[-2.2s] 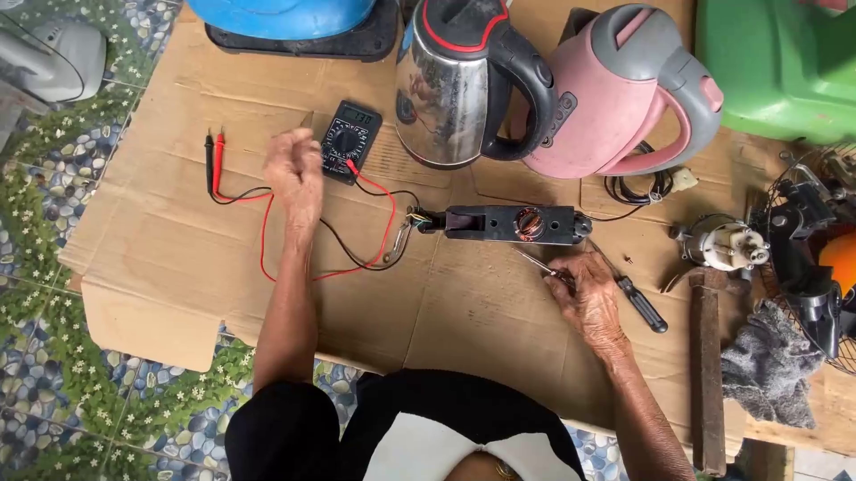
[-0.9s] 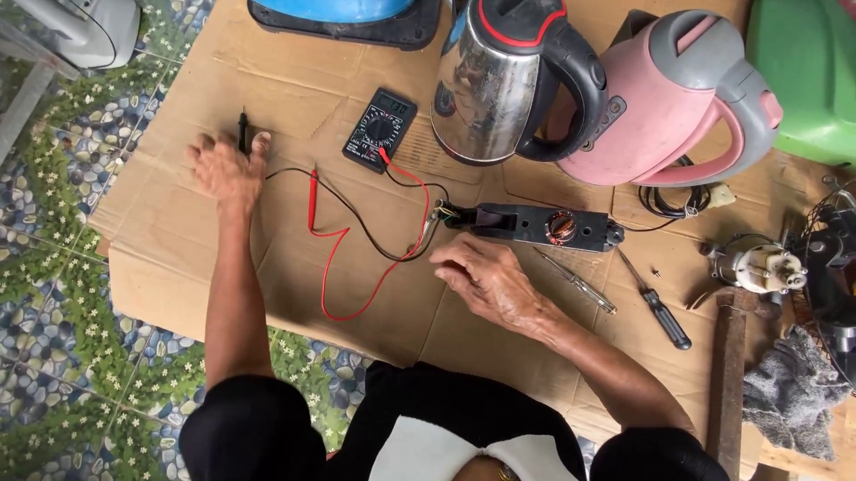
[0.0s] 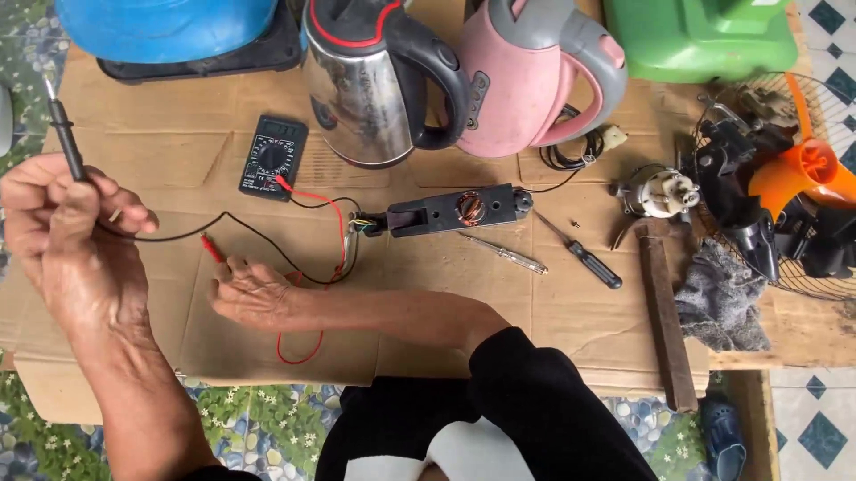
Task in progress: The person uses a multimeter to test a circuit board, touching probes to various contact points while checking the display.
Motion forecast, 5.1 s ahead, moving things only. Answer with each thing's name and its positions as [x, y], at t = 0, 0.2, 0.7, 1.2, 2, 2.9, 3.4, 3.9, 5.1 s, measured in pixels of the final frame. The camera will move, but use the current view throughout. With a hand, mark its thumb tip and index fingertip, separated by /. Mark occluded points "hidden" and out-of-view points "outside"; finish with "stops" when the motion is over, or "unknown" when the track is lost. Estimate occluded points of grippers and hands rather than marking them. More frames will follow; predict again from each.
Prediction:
black multimeter probe: [64, 134] [112, 152] [311, 177] [428, 181] [482, 190] [465, 299] [618, 155] [643, 219] [520, 174]
red multimeter probe: [214, 251] [224, 250] [251, 271] [278, 292] [685, 190] outside outside outside outside
left hand: [88, 171]/[90, 181] [121, 191]/[103, 181] [287, 209]/[287, 172] [392, 196]/[399, 153] [423, 200]/[438, 190] [361, 309]/[329, 265] [472, 242]/[440, 164] [509, 276]/[501, 241] [464, 214]/[441, 190]
right hand: [241, 285]/[236, 295] [243, 278]/[225, 264] [300, 297]/[289, 297] [309, 322]/[311, 318] [644, 222]/[642, 211] outside outside outside [761, 327]/[748, 304]

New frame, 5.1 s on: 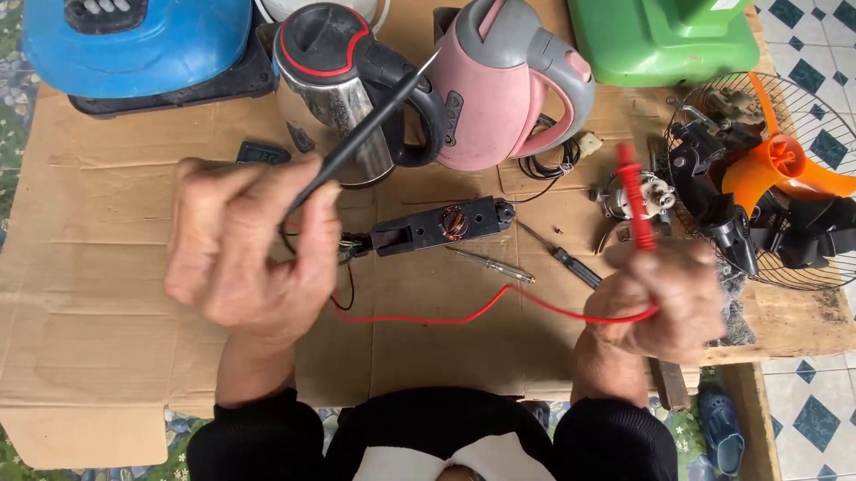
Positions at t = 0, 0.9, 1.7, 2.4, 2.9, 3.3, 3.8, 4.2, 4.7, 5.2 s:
black multimeter probe: [358, 136] [390, 235] [398, 226] [406, 233] [408, 230] [408, 234] stops
red multimeter probe: [634, 200] [500, 222] [489, 217] [497, 227] [497, 216] [493, 221] stops
left hand: [330, 183]/[308, 162] [366, 245]/[370, 241] [394, 245]/[396, 241] [416, 247]/[413, 243] [415, 231]/[409, 228] [408, 237]/[405, 234] stops
right hand: [648, 275]/[638, 256] [515, 227]/[506, 221] [501, 227]/[493, 221] [509, 233]/[499, 227] [512, 218]/[501, 216] [508, 222]/[497, 218] stops

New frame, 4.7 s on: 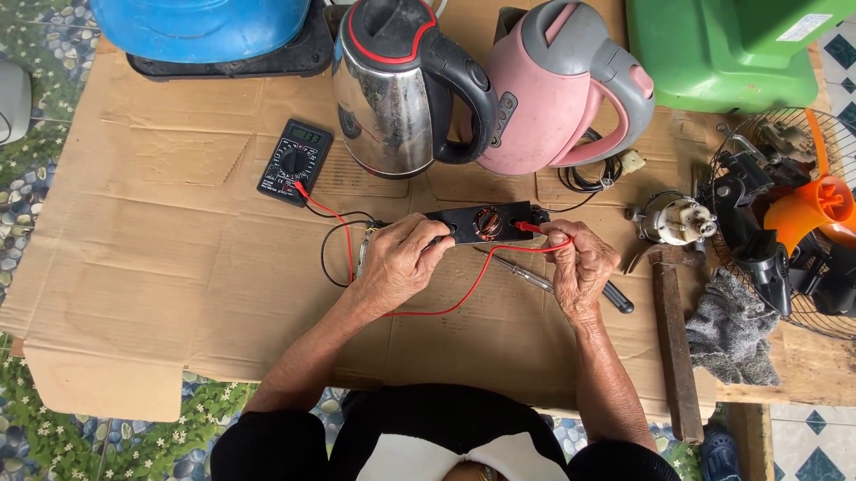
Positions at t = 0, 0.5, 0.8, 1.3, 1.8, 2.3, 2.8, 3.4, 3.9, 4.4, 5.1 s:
black multimeter probe: [443, 232] [444, 234] [443, 235] [384, 227] [364, 236] [352, 240] [341, 242] [355, 246] [358, 250] [356, 250] [365, 260]
red multimeter probe: [531, 228] [531, 229] [547, 229] [573, 223] [568, 224] [420, 234] [398, 235] stops
left hand: [449, 237]/[445, 235] [450, 237]/[446, 235] [451, 238]/[447, 235] [387, 224]/[384, 220] [363, 234]/[360, 233] [350, 235]/[345, 236] [341, 240]/[337, 238] [358, 247]/[355, 245] [358, 251]/[356, 248] [354, 251]/[352, 250] [369, 261]/[366, 259]
right hand: [553, 230]/[540, 229] [553, 230]/[540, 230] [576, 233]/[561, 230] [605, 231]/[585, 226] [600, 230]/[581, 225] [446, 246]/[428, 237] [398, 243]/[395, 238] [397, 241]/[395, 237] [411, 242]/[400, 237] [410, 243]/[402, 236] [404, 247]/[399, 241]

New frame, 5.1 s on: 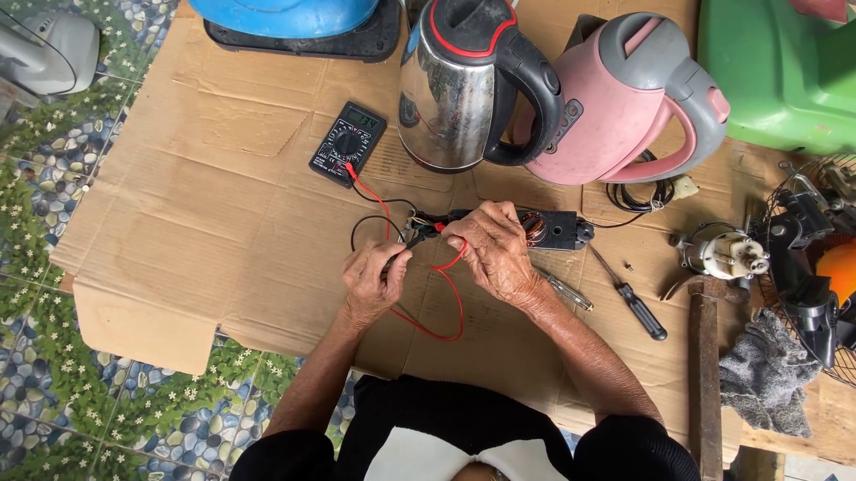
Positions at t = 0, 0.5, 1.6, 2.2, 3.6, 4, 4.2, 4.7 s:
black multimeter probe: [404, 249] [408, 243] [378, 230] stops
left hand: [408, 251]/[405, 248] [410, 251]/[408, 246] [374, 228]/[373, 228] stops

